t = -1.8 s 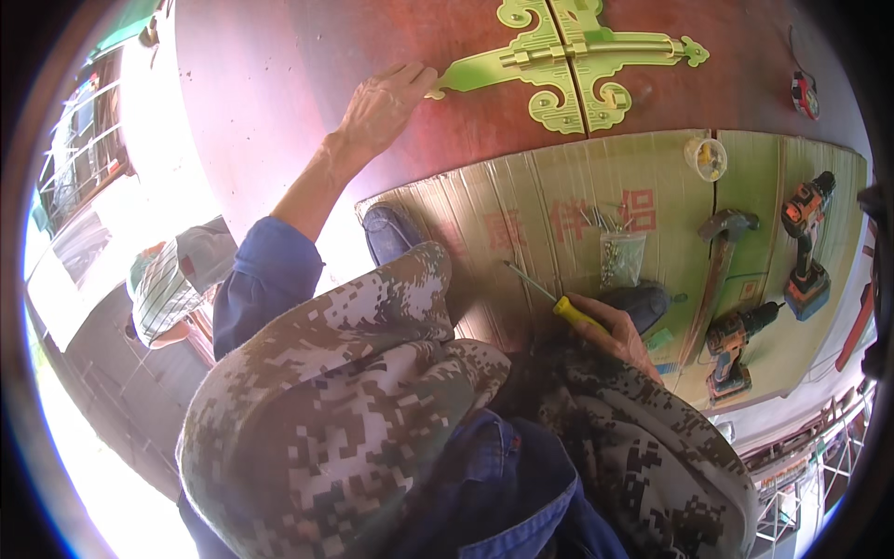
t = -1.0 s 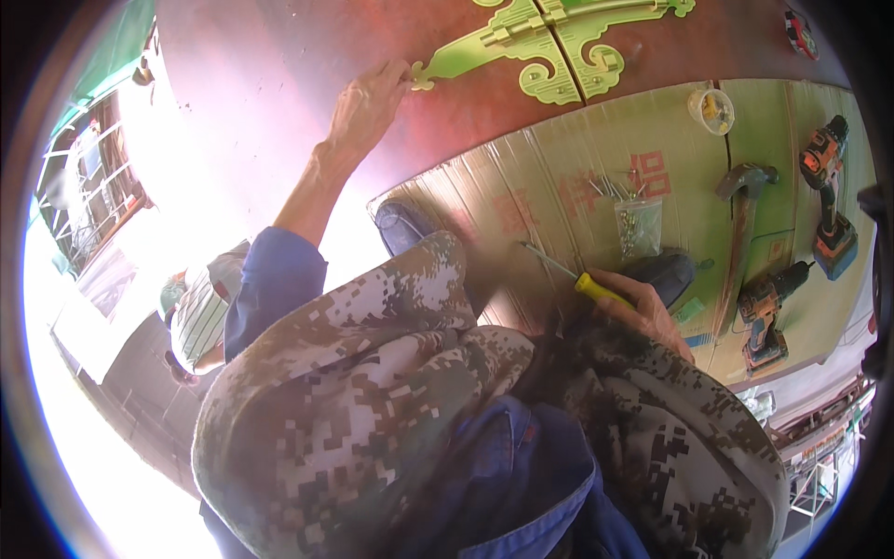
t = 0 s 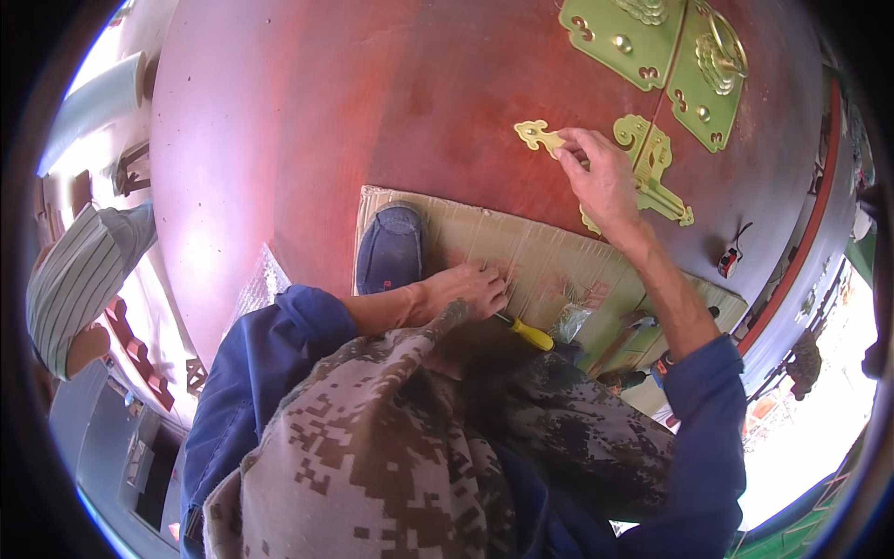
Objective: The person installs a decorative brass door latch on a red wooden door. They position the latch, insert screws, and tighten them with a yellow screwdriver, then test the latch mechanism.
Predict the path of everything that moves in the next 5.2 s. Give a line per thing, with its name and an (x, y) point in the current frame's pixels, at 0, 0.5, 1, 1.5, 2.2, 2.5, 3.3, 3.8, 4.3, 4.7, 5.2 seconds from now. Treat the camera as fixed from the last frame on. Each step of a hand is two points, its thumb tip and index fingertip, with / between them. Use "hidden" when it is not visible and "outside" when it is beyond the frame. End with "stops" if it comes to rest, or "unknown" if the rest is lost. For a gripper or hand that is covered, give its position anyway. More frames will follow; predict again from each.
yellow-handled screwdriver: (514, 326) (514, 326) (514, 326) (514, 326) (514, 326) (514, 326) (514, 326) (514, 326) (514, 326) (514, 326) (578, 341)
left hand: (483, 309)/(486, 295) (491, 315)/(498, 302) (495, 315)/(504, 299) (496, 309)/(501, 298) (496, 308)/(500, 297) (495, 308)/(503, 295) (491, 307)/(499, 296) (480, 312)/(493, 298) (479, 308)/(486, 294) (509, 319)/(508, 311) (569, 283)/(592, 266)
right hand: (559, 158)/(563, 146) (535, 142)/(537, 135) (537, 144)/(537, 138) (533, 141)/(541, 138) (536, 146)/(544, 145) (530, 138)/(544, 143) (531, 154)/(535, 148) (531, 166)/(531, 155) (518, 150)/(529, 155) (576, 352)/(581, 329) (578, 340)/(582, 334)

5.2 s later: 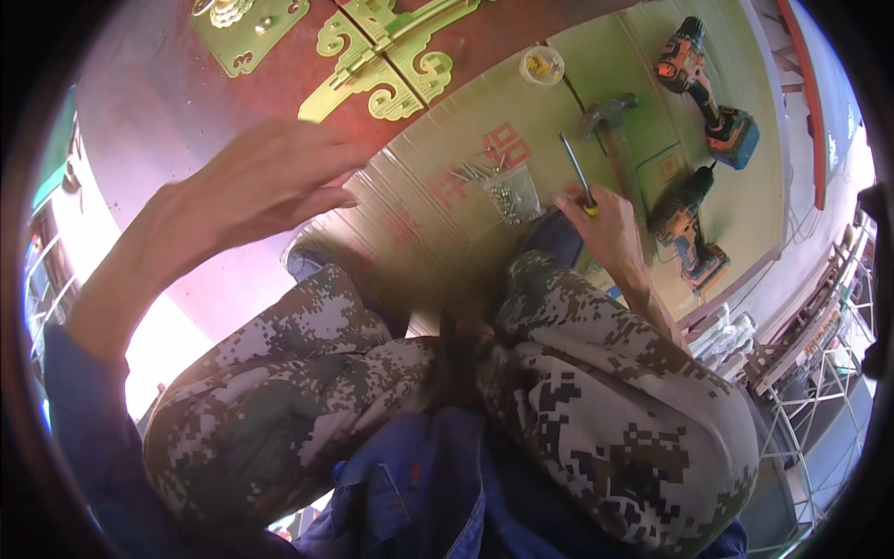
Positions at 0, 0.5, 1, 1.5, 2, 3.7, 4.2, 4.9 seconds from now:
yellow-handled screwdriver: (587, 198) (536, 173) (577, 154) (586, 170) stops
bunch of metal screws: (479, 170) (482, 166) (485, 162) (488, 158) (480, 148) (515, 175) stops
left hand: (349, 201)/(360, 164) (468, 177)/(476, 157) (474, 172)/(477, 161) (469, 167)/(473, 155) (476, 152)/(470, 142) (521, 180)/(522, 182) (518, 184)/(519, 186) (510, 169)/(512, 171)
right hand: (559, 202)/(568, 190) (527, 180)/(532, 164) (565, 178)/(571, 153) (529, 188)/(531, 181) (536, 196)/(540, 185) (535, 194)/(527, 204) (534, 189)/(524, 196) (535, 187)/(530, 195)

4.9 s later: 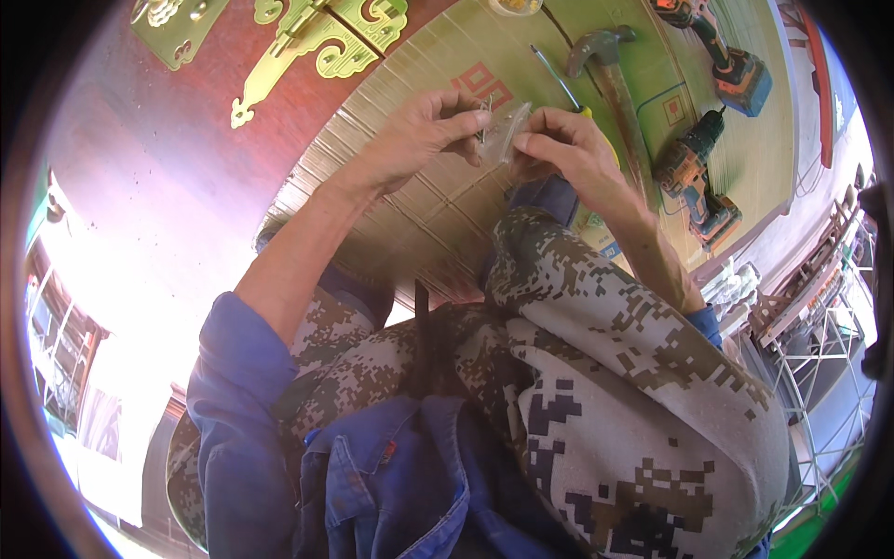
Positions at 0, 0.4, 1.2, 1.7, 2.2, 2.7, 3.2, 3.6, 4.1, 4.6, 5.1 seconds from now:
small clear plastic screw bag: (504, 134) (510, 151) (482, 141) (472, 141) (472, 139) (472, 136) (482, 137) (481, 134) (479, 125) (479, 129) (467, 128)
bunch of metal screws: (486, 120) (534, 121) (474, 132) (473, 136) (472, 141) hidden hidden hidden hidden hidden hidden
left hand: (488, 116)/(492, 119) (532, 119)/(532, 125) (484, 146)/(473, 150) (468, 141)/(462, 149) (457, 132)/(469, 129) (465, 133)/(464, 133) (466, 131)/(460, 140) (479, 139)/(471, 150) (454, 126)/(443, 137) (482, 128)/(478, 126) (452, 132)/(427, 135)
right hand: (520, 135)/(516, 145) (500, 140)/(497, 133) (501, 147)/(499, 140) (480, 161)/(475, 150) (489, 151)/(482, 146) (488, 144)/(481, 142) (496, 139)/(493, 145) (494, 149)/(493, 146) (510, 138)/(508, 137) (496, 139)/(497, 142) (484, 145)/(479, 144)

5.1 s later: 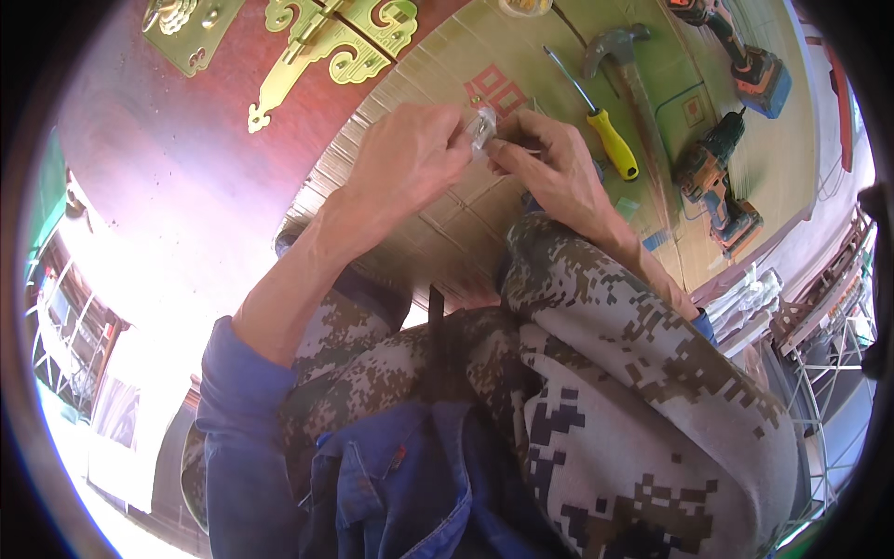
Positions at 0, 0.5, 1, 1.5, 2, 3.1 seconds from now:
small clear plastic screw bag: (482, 131) (291, 209) (293, 249) (297, 243) (302, 239) (384, 194)
left hand: (465, 136)/(441, 139) (252, 226)/(243, 240) (272, 266)/(276, 281) (285, 251)/(292, 265) (288, 248)/(295, 262) (378, 201)/(382, 222)
right hand: (498, 149)/(494, 148) (549, 114)/(561, 101) (580, 80)/(580, 63) (575, 117)/(580, 112) (519, 146)/(524, 133) (384, 193)/(382, 175)

